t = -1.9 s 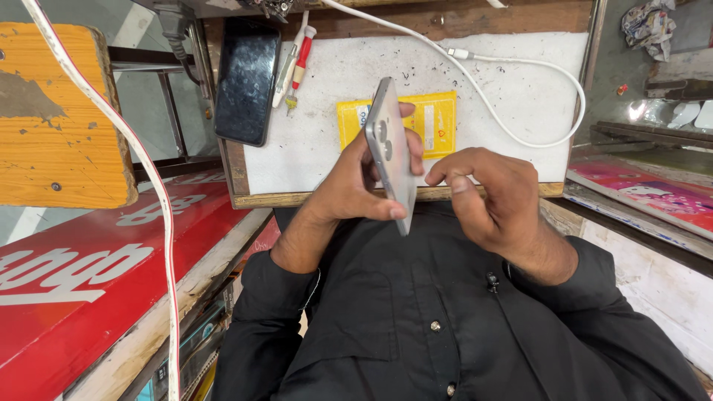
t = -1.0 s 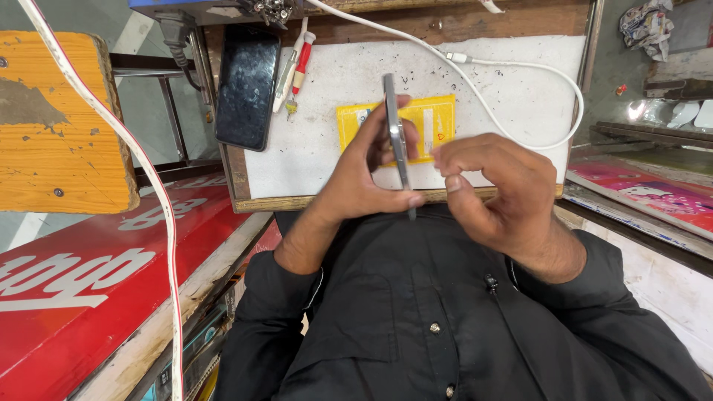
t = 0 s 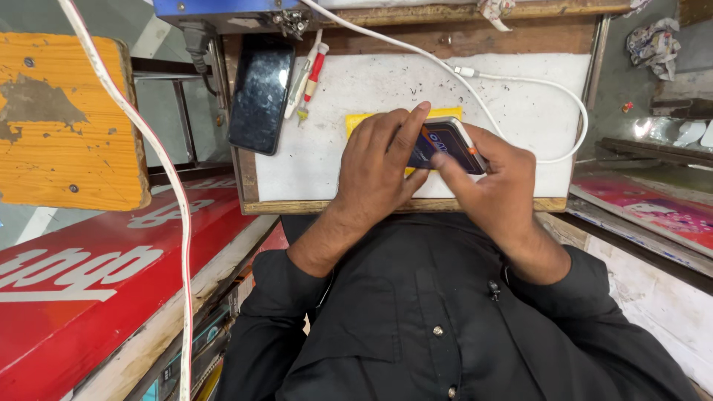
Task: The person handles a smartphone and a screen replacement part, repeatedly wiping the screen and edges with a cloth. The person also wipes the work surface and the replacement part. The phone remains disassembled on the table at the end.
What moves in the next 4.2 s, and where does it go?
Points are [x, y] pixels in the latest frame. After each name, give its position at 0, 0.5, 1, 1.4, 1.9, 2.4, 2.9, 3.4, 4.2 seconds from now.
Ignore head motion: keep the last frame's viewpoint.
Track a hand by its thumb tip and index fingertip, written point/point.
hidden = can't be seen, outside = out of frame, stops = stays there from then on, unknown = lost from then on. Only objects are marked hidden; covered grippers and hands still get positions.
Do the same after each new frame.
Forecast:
silver smartphone body: [446, 139] [398, 143] [398, 158] [387, 161] [406, 175] [404, 170] [405, 161] [396, 154] [396, 164]
left hand: [427, 171]/[422, 101] [386, 145]/[364, 81] [390, 163]/[366, 82] [390, 173]/[359, 81] [413, 201]/[375, 89] [418, 203]/[369, 88] [419, 193]/[360, 88] [420, 193]/[358, 84] [405, 207]/[354, 91]
right hand: [437, 157]/[447, 124] [423, 175]/[439, 174] [443, 233]/[419, 180] [434, 245]/[423, 211] [442, 213]/[412, 178] [432, 208]/[418, 186] [445, 187]/[433, 166] [431, 187]/[421, 171] [431, 199]/[423, 181]

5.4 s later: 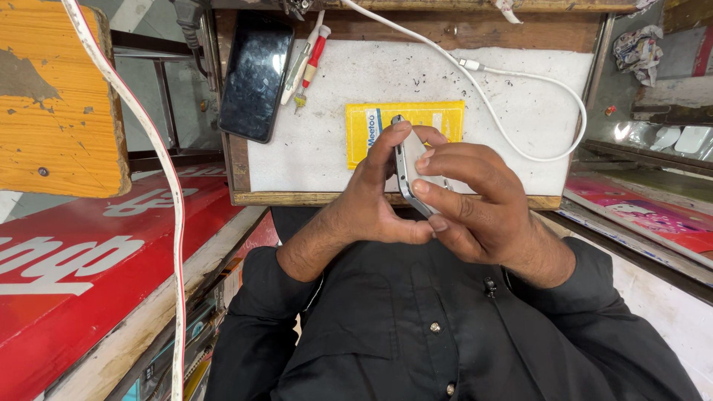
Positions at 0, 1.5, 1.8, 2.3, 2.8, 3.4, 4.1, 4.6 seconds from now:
silver smartphone body: [417, 173] [454, 154] [458, 154] [454, 156] [438, 195] [440, 207] [431, 132] [434, 138]
Meetoo replacement screen: hidden [432, 161] [430, 160] [430, 160] [416, 181] [435, 184] [419, 157] [408, 155]
left hand: [435, 228]/[408, 131] [442, 210]/[432, 115] [435, 210]/[427, 117] [432, 206]/[425, 120] [397, 244]/[446, 166] [408, 243]/[444, 165] [401, 180]/[407, 117] [381, 170]/[399, 119]
right hand: [427, 217]/[415, 186] [453, 215]/[463, 111] [453, 216]/[470, 113] [437, 214]/[479, 104] [474, 166]/[474, 153] [457, 219]/[459, 198] [484, 168]/[491, 124] [501, 157]/[486, 119]

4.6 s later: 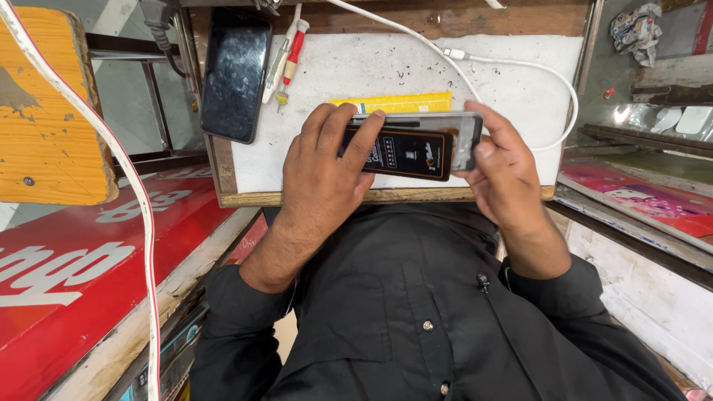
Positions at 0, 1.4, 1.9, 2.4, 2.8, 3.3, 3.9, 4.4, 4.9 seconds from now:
silver smartphone body: [418, 131] [402, 144] [413, 140] [414, 140] [408, 138] [405, 151] [409, 143] [397, 163] [390, 171]
Meetoo replacement screen: [392, 150] [371, 154] [382, 157] [381, 156] [378, 150] [412, 136] [438, 129] [421, 147] [412, 149]
left hand: [366, 167]/[380, 115] [347, 130]/[372, 116] [353, 140]/[374, 123] [355, 143]/[371, 132] [350, 139]/[367, 126] [382, 137]/[389, 119] [403, 156]/[391, 168] [388, 138]/[377, 155] [375, 120]/[375, 137]
right hand: [486, 148]/[470, 109] [413, 174]/[402, 117] [409, 164]/[401, 130] [404, 163]/[396, 141] [402, 163]/[393, 119] [435, 126]/[406, 128] [456, 122]/[425, 122] [438, 135]/[410, 137] [431, 138]/[404, 145]

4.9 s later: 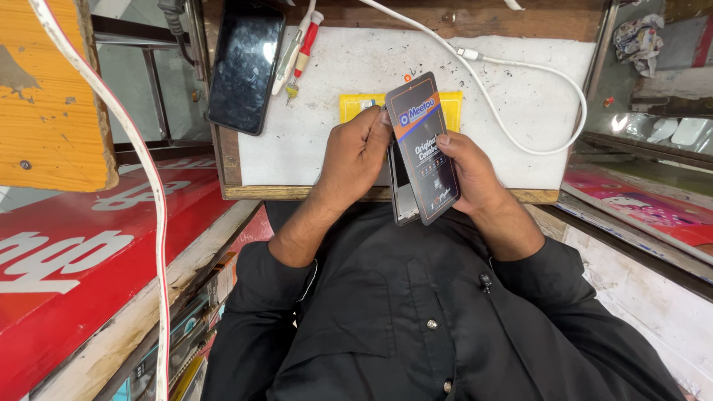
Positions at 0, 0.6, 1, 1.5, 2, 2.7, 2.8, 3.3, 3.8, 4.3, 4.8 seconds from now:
silver smartphone body: [401, 169] [401, 179] [404, 145] [409, 144] [393, 131] [411, 142] [423, 152] [416, 126] [402, 110] [398, 111] [387, 111]
Meetoo replacement screen: [423, 148] [420, 159] [437, 124] [424, 125] [353, 127] [371, 138] [386, 148] [377, 123] [368, 117] [362, 119] [344, 109]
left hand: [390, 117]/[388, 134] [378, 124]/[381, 143] [399, 168]/[392, 173] [377, 139]/[380, 121] [328, 107]/[358, 91] [343, 113]/[372, 100] [364, 122]/[392, 112] [353, 104]/[378, 92] [340, 105]/[362, 87] [330, 108]/[352, 82] [311, 100]/[334, 71]
right hand: [443, 138]/[415, 143] [441, 151]/[416, 156] [459, 120]/[428, 121] [446, 125]/[420, 124] [436, 160]/[438, 130] [433, 153]/[449, 167] [439, 114]/[457, 135] [431, 96]/[439, 113] [416, 135]/[423, 126] [426, 157]/[429, 143] [417, 165]/[411, 144]

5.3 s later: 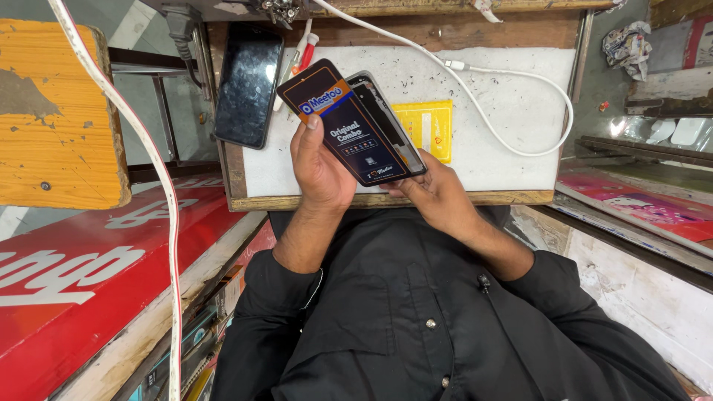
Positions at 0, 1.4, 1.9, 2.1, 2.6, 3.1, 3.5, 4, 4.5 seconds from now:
silver smartphone body: [384, 123] [409, 134] [431, 153] [429, 155] [421, 159] [427, 163] [428, 162] [420, 161] [389, 162]
Meetoo replacement screen: [344, 125] [429, 109] [442, 123] [443, 119] [428, 127] [431, 129] [432, 127] [426, 128] [382, 149]
left hand: [313, 118]/[333, 90] [410, 186]/[396, 197] [399, 170]/[388, 167] [406, 172]/[428, 158] [412, 160]/[420, 154] [410, 158]/[417, 136] [418, 165]/[422, 142] [432, 186]/[431, 167] [345, 129]/[353, 121]
right hand: [404, 179]/[397, 147] [443, 115]/[408, 112] [452, 122]/[444, 150] [453, 121]/[447, 151] [437, 125]/[434, 153] [445, 133]/[445, 163] [446, 131]/[446, 158] [439, 131]/[439, 158] [402, 153]/[385, 157]

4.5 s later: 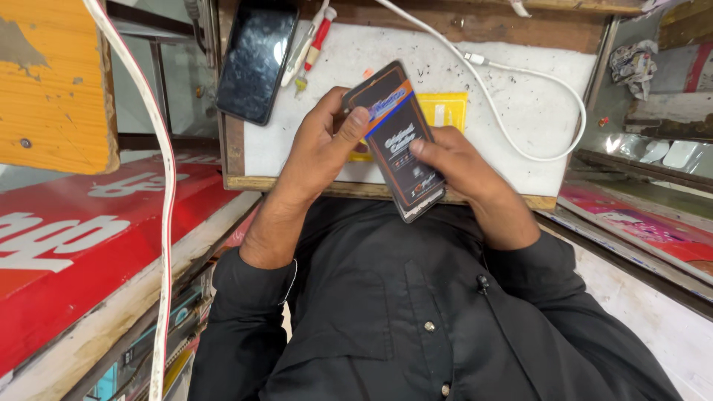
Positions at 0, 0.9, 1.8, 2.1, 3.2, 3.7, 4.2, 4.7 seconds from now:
silver smartphone body: [401, 151] [382, 122] [390, 129] [389, 130] [388, 129] [393, 128] [401, 125] [399, 126]
Meetoo replacement screen: [396, 137] [381, 118] [477, 146] [486, 146] [382, 133] [392, 132] [400, 126] [399, 125]
left hand: [362, 111]/[369, 104] [332, 118]/[347, 120] [348, 150]/[330, 108] [378, 159]/[394, 111] [357, 163]/[338, 88] [362, 168]/[370, 96] [365, 166]/[373, 91] [367, 164]/[367, 91]
right hand: [415, 143]/[396, 147] [402, 165]/[391, 98] [433, 165]/[465, 103] [430, 173]/[478, 94] [386, 165]/[395, 94] [422, 173]/[431, 105] [445, 163]/[460, 109] [442, 157]/[451, 114]

